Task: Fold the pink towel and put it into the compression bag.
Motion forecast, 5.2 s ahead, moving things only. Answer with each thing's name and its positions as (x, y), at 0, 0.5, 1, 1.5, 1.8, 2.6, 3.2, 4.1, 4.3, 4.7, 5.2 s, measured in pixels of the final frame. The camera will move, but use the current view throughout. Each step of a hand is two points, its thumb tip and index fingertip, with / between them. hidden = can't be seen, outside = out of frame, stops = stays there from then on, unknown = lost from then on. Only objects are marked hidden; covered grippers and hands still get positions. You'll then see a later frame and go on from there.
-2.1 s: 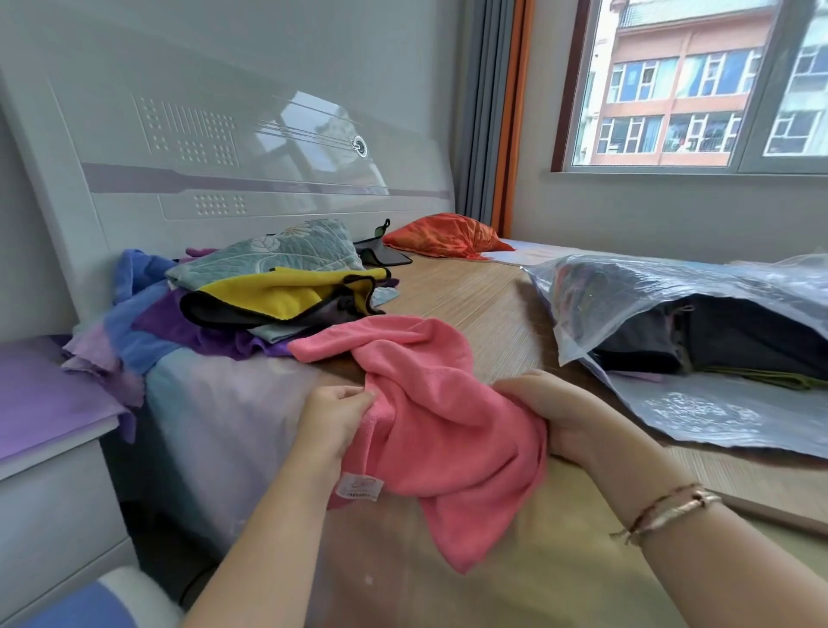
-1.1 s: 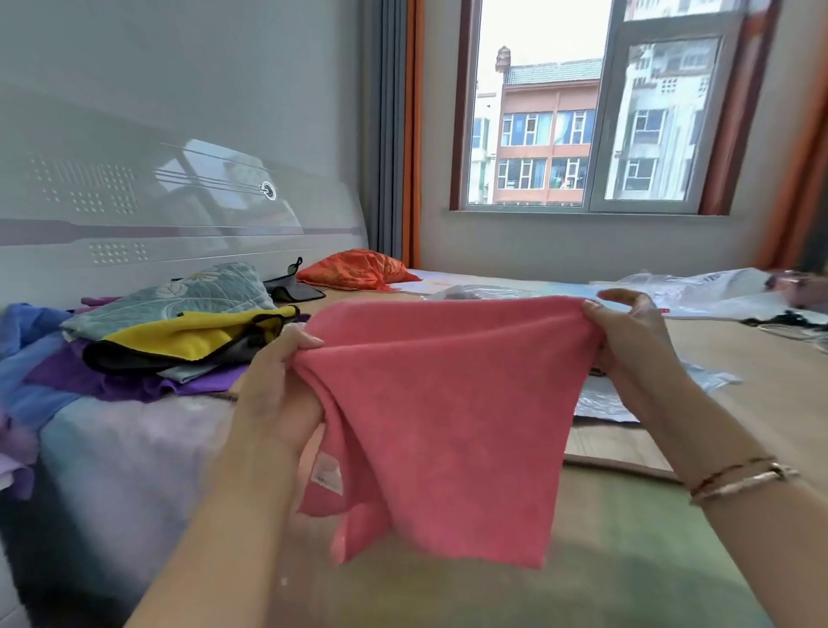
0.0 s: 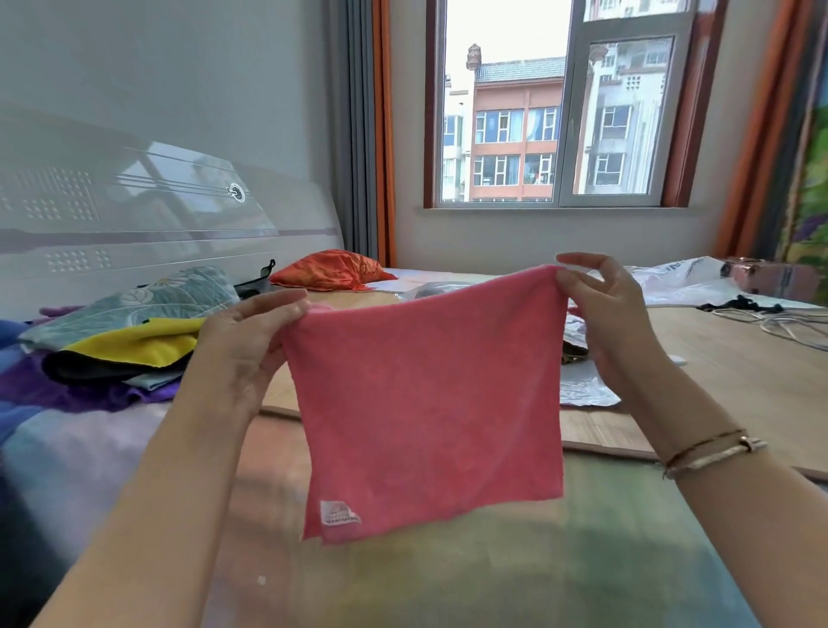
pink towel: (431, 404) (338, 349) (295, 322) (280, 317) (291, 378) (298, 369) (306, 323) (318, 392) (269, 386) (249, 402) (261, 397)
left hand: (307, 307)/(304, 293) (202, 280)/(211, 253) (188, 244)/(200, 238) (185, 325)/(196, 320) (206, 397)/(206, 398) (273, 417)/(293, 376) (267, 308)/(270, 320) (318, 378)/(323, 366) (248, 342)/(258, 353) (217, 380)/(195, 399) (254, 381)/(259, 373)
right hand: (557, 271)/(560, 257) (437, 245)/(426, 223) (377, 237)/(367, 227) (375, 301)/(375, 294) (384, 349)/(378, 349) (362, 407)/(346, 372) (339, 313)/(351, 313) (342, 338)/(344, 340) (287, 326)/(286, 327) (245, 371)/(243, 361) (273, 367)/(274, 347)

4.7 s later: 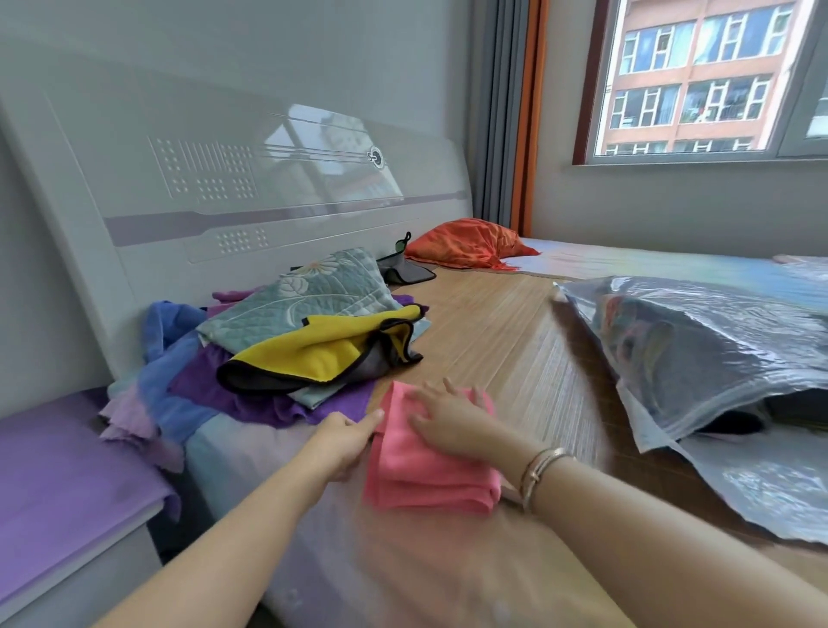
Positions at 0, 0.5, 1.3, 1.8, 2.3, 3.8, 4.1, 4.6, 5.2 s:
pink towel: (427, 460) (455, 475) outside (802, 444) (823, 377) outside stops
yellow and gray towel with black trim: (323, 350) (323, 350) (323, 350) (323, 350) (323, 350) (323, 350) (326, 333) (357, 353) (462, 414)
clear plastic compression bag: (705, 375) (705, 375) (705, 375) (789, 368) (809, 398) outside stops
left hand: (382, 412)/(362, 438) (442, 445)/(443, 427) outside (763, 369)/(826, 306) (810, 337)/outside (335, 467)/(357, 431) (283, 448)/(296, 414) (325, 419)/(304, 406) (386, 487)/(373, 473)
right hand: (414, 406)/(407, 385) (456, 415)/(451, 381) outside outside outside (445, 447)/(435, 431) (357, 379)/(352, 355) (427, 395)/(421, 388) (600, 478)/(595, 497)

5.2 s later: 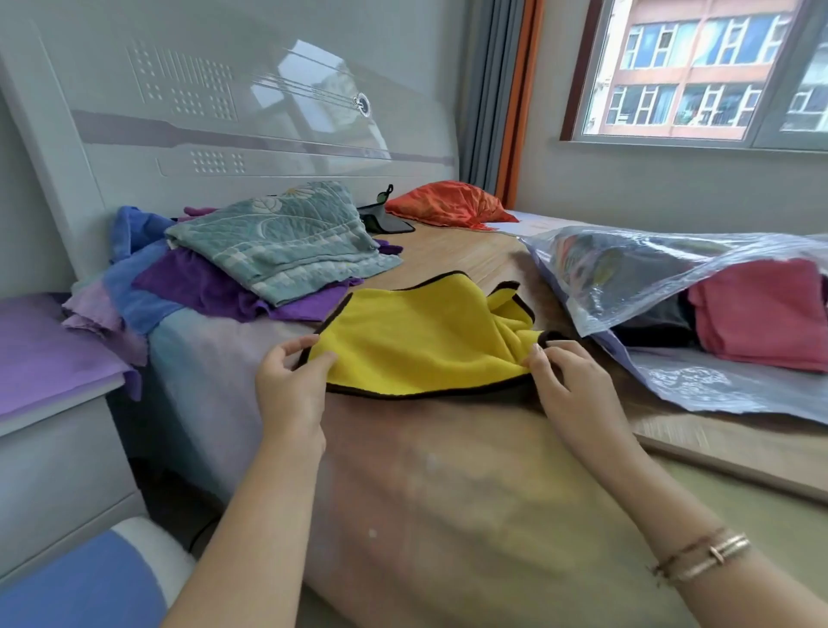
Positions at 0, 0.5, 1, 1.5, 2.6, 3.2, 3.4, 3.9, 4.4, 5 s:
yellow and gray towel with black trim: (424, 339) (465, 367) (500, 381) (510, 404) (473, 376) (470, 343) (444, 370) (449, 215) (431, 368) (435, 368)
left hand: (337, 355)/(324, 337) (432, 354)/(457, 304) (527, 346)/(518, 355) (582, 363)/(568, 370) (509, 60)/(482, 54) (392, 164)/(378, 114) (381, 184)/(361, 121) (376, 146)/(377, 84) (354, 331)/(364, 288) (377, 299)/(368, 274)
right hand: (529, 351)/(525, 373) (514, 345)/(526, 321) (622, 290)/(594, 359) (583, 361)/(585, 353) outside (656, 166)/(645, 161) (588, 177)/(582, 188) (564, 131)/(576, 115) (519, 335)/(517, 338) (495, 311)/(500, 302)

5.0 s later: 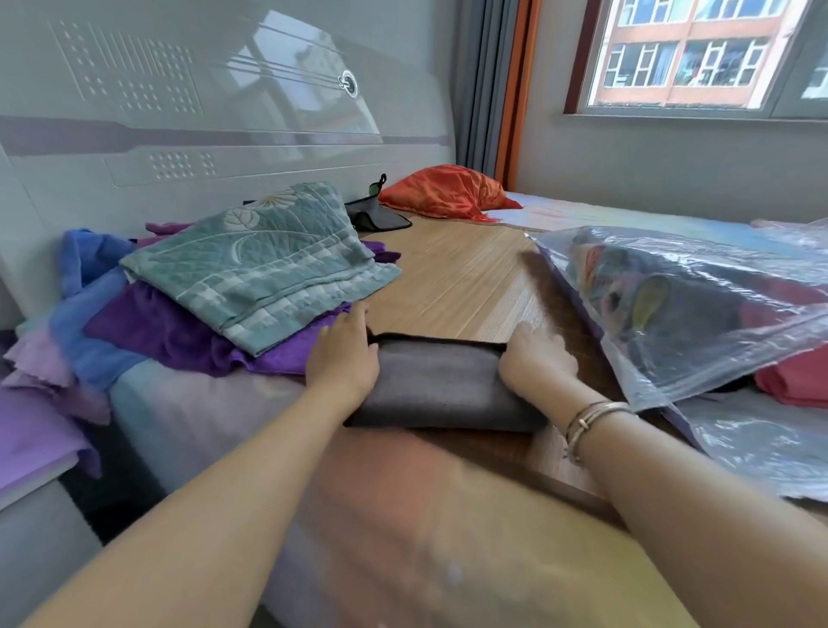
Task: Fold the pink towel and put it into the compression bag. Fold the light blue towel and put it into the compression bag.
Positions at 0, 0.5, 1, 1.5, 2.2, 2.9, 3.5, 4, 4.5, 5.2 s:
yellow and gray towel with black trim: (440, 383) (443, 420) (615, 586) outside (781, 412) outside outside outside outside outside
clear plastic compression bag: (699, 330) (699, 330) (699, 330) (699, 330) (789, 360) outside outside outside (461, 327) (461, 327)
left hand: (376, 339)/(364, 308) (398, 372)/(383, 377) (615, 526)/(590, 440) outside outside outside outside outside (682, 405)/(704, 378) (212, 394)/(213, 366)
right hand: (517, 351)/(521, 337) (521, 385)/(520, 368) (657, 512)/(665, 394) outside (789, 440)/(788, 398) outside (764, 363)/(778, 314) (744, 345)/(757, 305) (778, 453)/(753, 417) (281, 341)/(281, 311)

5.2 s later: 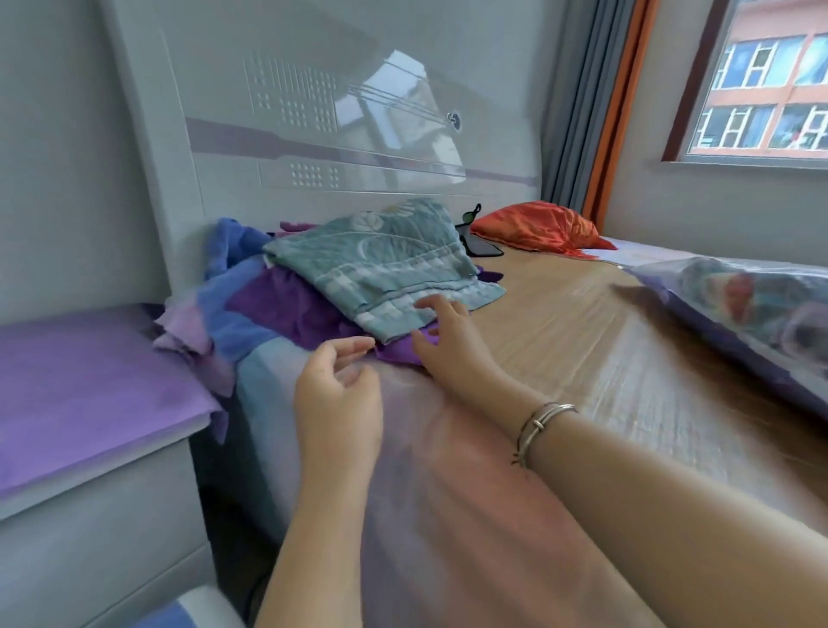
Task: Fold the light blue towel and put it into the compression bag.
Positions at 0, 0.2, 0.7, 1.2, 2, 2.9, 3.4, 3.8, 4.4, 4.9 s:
light blue floral towel: (386, 265) (386, 265) (381, 249) (540, 356) (606, 430) (703, 320) (627, 325) (631, 228) (623, 463) (572, 416)
left hand: (361, 369)/(373, 338) (351, 374)/(365, 343) (370, 376)/(385, 343) (548, 390)/(546, 362) (820, 417)/outside (745, 292)/outside outside outside (608, 432)/(571, 431) (546, 274)/(521, 268)
right hand: (414, 333)/(414, 304) (358, 322)/(378, 276) (417, 275)/(407, 282) (724, 404)/(725, 417) outside outside outside outside outside (770, 345)/(742, 318)

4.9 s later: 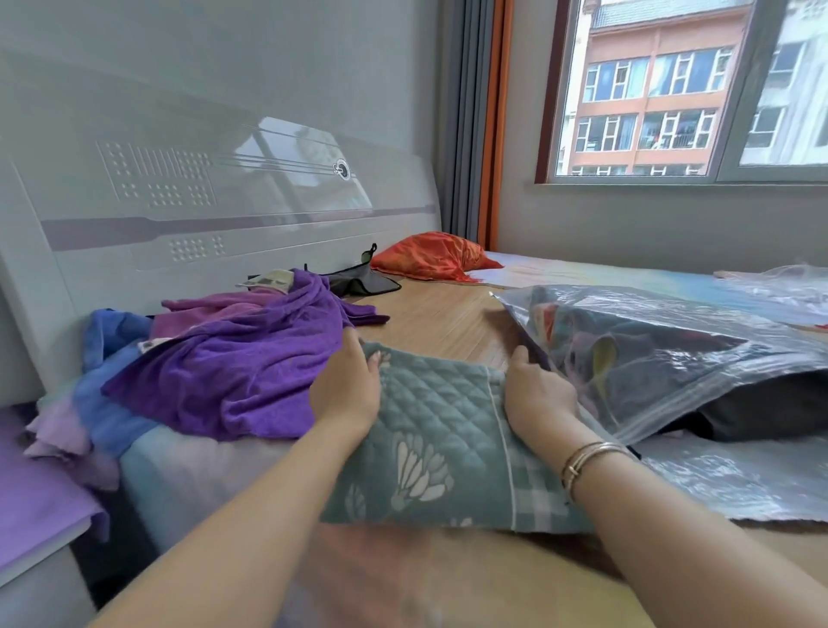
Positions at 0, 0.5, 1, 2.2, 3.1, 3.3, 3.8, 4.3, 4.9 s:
light blue floral towel: (440, 440) (434, 469) (450, 512) outside (684, 431) (696, 431) (722, 433) (705, 408) (686, 407)
clear plastic compression bag: (679, 382) (679, 382) (679, 382) (778, 369) (778, 395) (778, 407) (753, 412) (757, 406) (744, 425)
left hand: (374, 346)/(357, 342) (388, 404)/(341, 411) (428, 419)/(403, 385) (671, 417)/(669, 373) (630, 387)/(623, 399) (636, 376)/(620, 394) (633, 406)/(574, 417) (599, 426)/(565, 410) (588, 472)/(600, 483)
right hand: (534, 378)/(522, 356) (509, 407)/(509, 383) (508, 475)/(501, 376) outside (650, 356)/(640, 350) (663, 380)/(658, 348) (672, 512)/(659, 413) (632, 425)/(634, 384) (587, 439)/(591, 387)

